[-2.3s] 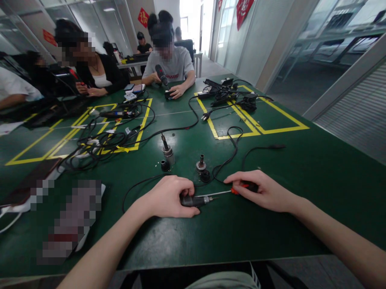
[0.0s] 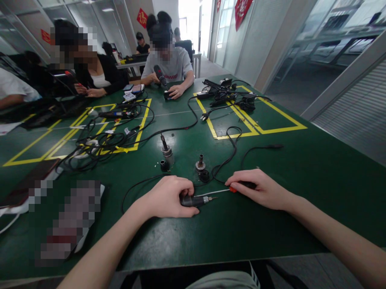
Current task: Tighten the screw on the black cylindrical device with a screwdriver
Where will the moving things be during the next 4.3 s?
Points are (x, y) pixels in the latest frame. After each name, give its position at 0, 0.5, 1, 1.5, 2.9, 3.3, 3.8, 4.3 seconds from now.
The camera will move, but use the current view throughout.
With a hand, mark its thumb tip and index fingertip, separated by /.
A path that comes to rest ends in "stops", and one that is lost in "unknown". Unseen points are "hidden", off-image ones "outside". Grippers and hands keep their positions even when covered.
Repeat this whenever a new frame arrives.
right hand: (229, 184)/(225, 190) (230, 187)/(226, 189) (231, 189)/(228, 186) (230, 187)/(223, 182) (227, 189)/(224, 186) (227, 194)/(226, 194) (227, 190)/(224, 194) (226, 189)/(222, 195)

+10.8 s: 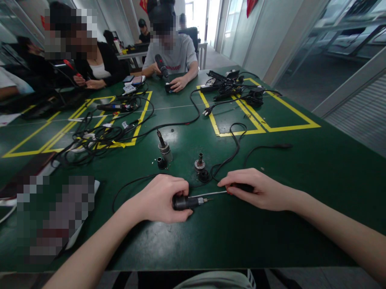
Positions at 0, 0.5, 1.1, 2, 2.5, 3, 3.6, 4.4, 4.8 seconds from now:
left hand: (186, 212)/(182, 203) (186, 212)/(181, 204) (187, 212)/(182, 203) (187, 212)/(183, 204) (188, 212)/(183, 203) (189, 212)/(183, 203) (188, 208)/(182, 204) (187, 208)/(182, 204) (188, 208)/(190, 201)

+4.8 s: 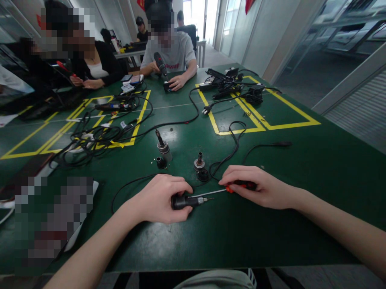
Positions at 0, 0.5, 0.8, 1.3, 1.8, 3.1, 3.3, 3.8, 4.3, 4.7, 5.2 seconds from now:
left hand: (188, 207)/(190, 201) (186, 207)/(188, 203) (187, 207)/(188, 203) (188, 207)/(186, 204) (187, 207)/(186, 204) (187, 208)/(186, 204) (187, 207)/(186, 203) (187, 212)/(182, 203) stops
right hand: (229, 186)/(219, 190) (231, 194)/(220, 190) (229, 193)/(219, 188) (229, 195)/(230, 193) (229, 192)/(224, 193) (229, 193)/(222, 192) (228, 195)/(222, 193) (228, 194)/(220, 191) (227, 193)/(222, 196) stops

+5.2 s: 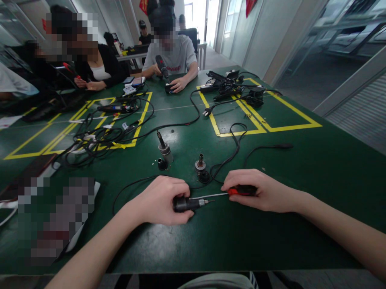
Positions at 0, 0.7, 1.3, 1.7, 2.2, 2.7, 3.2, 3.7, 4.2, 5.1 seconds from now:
right hand: (229, 197)/(222, 197) (227, 192)/(222, 198) (228, 198)/(221, 197) (228, 195)/(220, 195) (226, 197)/(219, 194) (230, 193)/(226, 192) (230, 193)/(226, 191) (230, 188)/(229, 185) (228, 183)/(227, 186) (230, 184)/(226, 185)

